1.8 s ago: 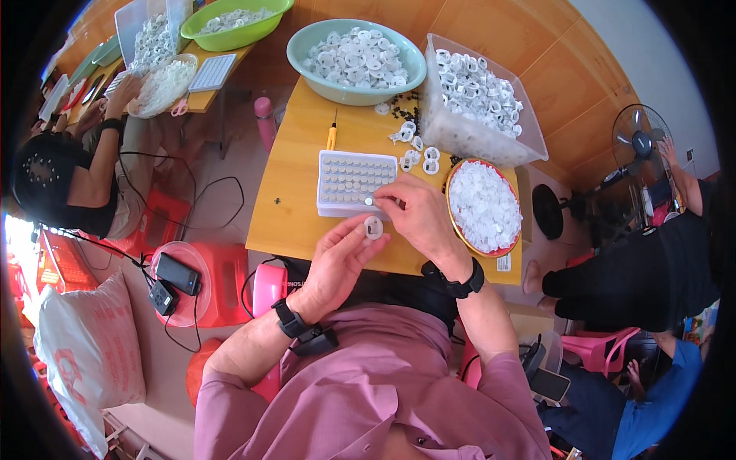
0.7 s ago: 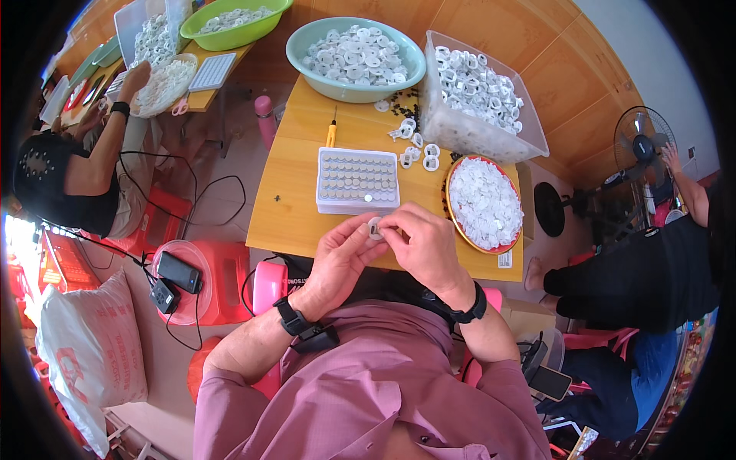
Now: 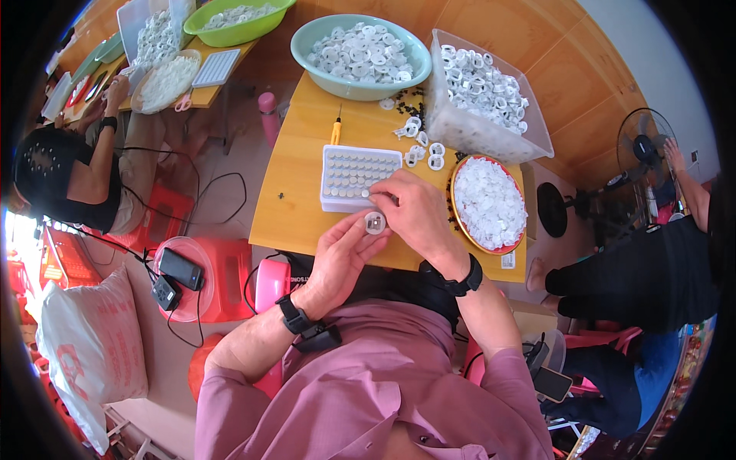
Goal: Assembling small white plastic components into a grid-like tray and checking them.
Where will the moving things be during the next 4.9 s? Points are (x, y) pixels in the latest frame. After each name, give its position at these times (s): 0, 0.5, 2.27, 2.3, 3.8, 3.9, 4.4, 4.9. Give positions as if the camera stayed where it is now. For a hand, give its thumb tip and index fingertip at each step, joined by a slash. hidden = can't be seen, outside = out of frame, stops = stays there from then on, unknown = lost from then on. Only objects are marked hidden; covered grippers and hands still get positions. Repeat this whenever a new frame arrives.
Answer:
white round plastic housing: (375, 222) (376, 225) (375, 245) (375, 245) (386, 234) stops
thin white plastic cover: hidden hidden hidden hidden (404, 224) (400, 227) (389, 232) (387, 234)
left hand: (359, 220)/(375, 212) (361, 221)/(377, 213) (379, 243)/(380, 237) (379, 243)/(380, 238) (374, 228)/(388, 223) stops
right hand: (379, 195)/(378, 193) (388, 225)/(388, 220) (473, 213)/(472, 206) (471, 215)/(471, 207) (410, 226)/(406, 218) (408, 229)/(403, 224) (399, 235)/(397, 230) (397, 234)/(398, 231)

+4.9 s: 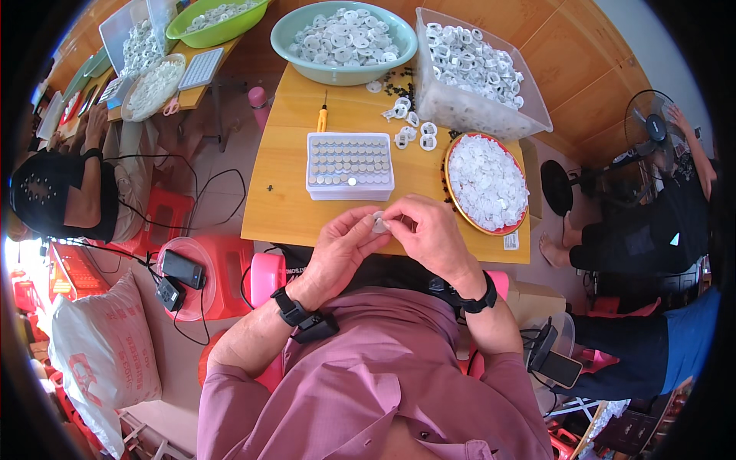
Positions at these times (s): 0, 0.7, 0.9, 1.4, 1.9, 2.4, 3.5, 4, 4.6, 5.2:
white round plastic housing: (378, 222) (377, 226) (375, 228) (374, 225) (373, 231) (382, 229) (350, 208) hidden hidden hidden
white round plastic housing: (400, 140) (400, 140) (400, 140) (400, 140) (400, 140) (400, 140) (400, 140) (400, 140) (408, 153) (377, 214)
thin white plastic cover: (379, 220) (377, 223) (376, 224) (375, 222) (374, 229) (382, 227) (350, 206) hidden hidden hidden
left hand: (366, 217)/(380, 209) (375, 226)/(376, 216) (374, 227)/(374, 219) (363, 224)/(368, 212) (360, 227)/(371, 215) (366, 226)/(379, 212) (349, 210)/(347, 190) (365, 211)/(373, 212) (376, 223)/(384, 223) (366, 213)/(381, 201)
right hand: (390, 220)/(391, 216) (387, 225)/(386, 220) (384, 227)/(385, 220) (383, 226)/(378, 211) (381, 237)/(372, 220) (389, 236)/(378, 216) (361, 220)/(357, 201) (404, 82)/(400, 73) (422, 150)/(420, 143) (397, 174)/(395, 171)

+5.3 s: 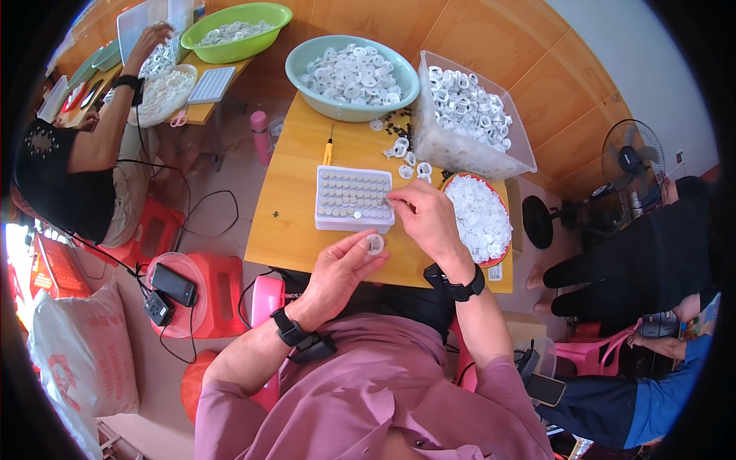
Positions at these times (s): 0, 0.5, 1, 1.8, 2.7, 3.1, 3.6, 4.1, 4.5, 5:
right hand: (397, 201)/(394, 197) (397, 210)/(393, 206) (383, 241)/(384, 237) (383, 242)/(385, 239) (368, 215)/(367, 210) (373, 215)/(371, 211) (378, 241)/(378, 237) stops

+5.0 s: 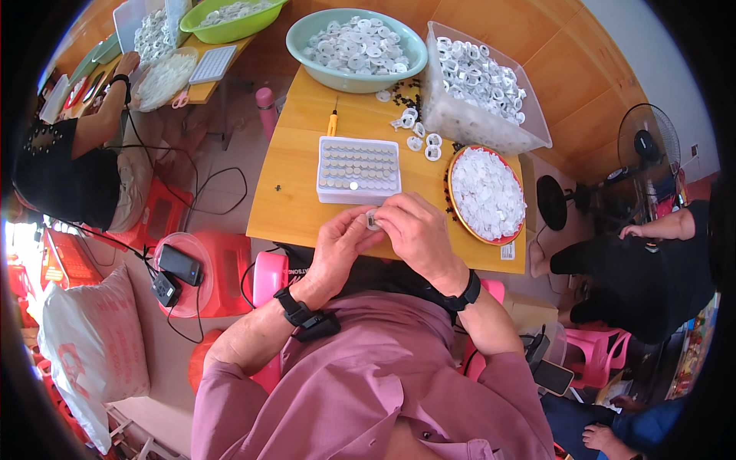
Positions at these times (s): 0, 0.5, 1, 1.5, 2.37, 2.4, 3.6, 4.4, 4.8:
white round plastic housing: (373, 220) (374, 223) (376, 224) (376, 231) (378, 240) (378, 240) (384, 227) stops
thin white plastic cover: hidden hidden hidden hidden hidden hidden (400, 225) (379, 225) (382, 227)
left hand: (363, 215)/(376, 209) (365, 218)/(376, 211) (366, 217)/(379, 213) (378, 230)/(380, 222) (383, 237)/(385, 233) (383, 238)/(385, 233) (371, 220)/(388, 217) (379, 223)/(386, 216) (380, 228)/(381, 224)
right hand: (383, 218)/(382, 216) (385, 222)/(387, 220) (386, 219)/(386, 216) (391, 223)/(391, 214) (464, 207)/(459, 202) (462, 208)/(457, 203) (402, 224)/(399, 218) (390, 227)/(391, 220) (391, 231)/(391, 226)

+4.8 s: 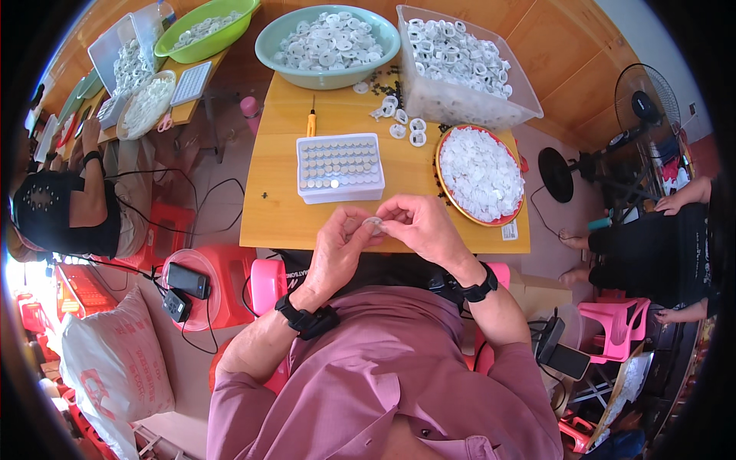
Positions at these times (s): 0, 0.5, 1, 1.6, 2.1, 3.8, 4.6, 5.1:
left hand: (370, 223)/(371, 219) (363, 220)/(373, 215) (369, 218)/(377, 214) (343, 214)/(354, 210) (358, 214)/(364, 203) (241, 233)/(222, 216) (244, 246)/(242, 244) (246, 217)/(248, 229)
right hand: (381, 225)/(381, 219) (385, 223)/(386, 217) (389, 228)/(382, 213) (359, 230)/(352, 215) (381, 224)/(378, 202) (573, 153)/(575, 150) (520, 223)/(511, 235) (521, 212)/(511, 223)

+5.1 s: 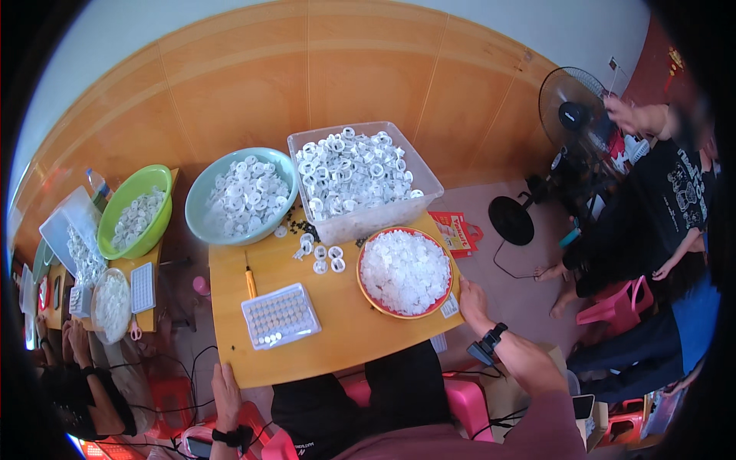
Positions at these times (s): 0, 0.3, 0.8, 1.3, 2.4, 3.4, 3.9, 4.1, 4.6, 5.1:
pink plastic armchair: (385, 426) (385, 426) (385, 426) (385, 426) (385, 426) (366, 451) stops
left hand: (224, 364)/(229, 371) (223, 356)/(227, 366) (221, 343)/(228, 347) (222, 342)/(227, 342) outside (254, 403)/(253, 397) (261, 430)/(262, 419) (259, 449)/(257, 437) (247, 416)/(248, 413) (382, 423)/(379, 421)
right hand: (463, 276)/(461, 287) (461, 270)/(460, 282) (457, 265)/(458, 266) (455, 262)/(458, 270) (461, 428)/(468, 424) (468, 421)/(467, 427) (457, 400)/(457, 407) (458, 383)/(463, 387) (503, 348)/(504, 342) (474, 448)/(479, 447)

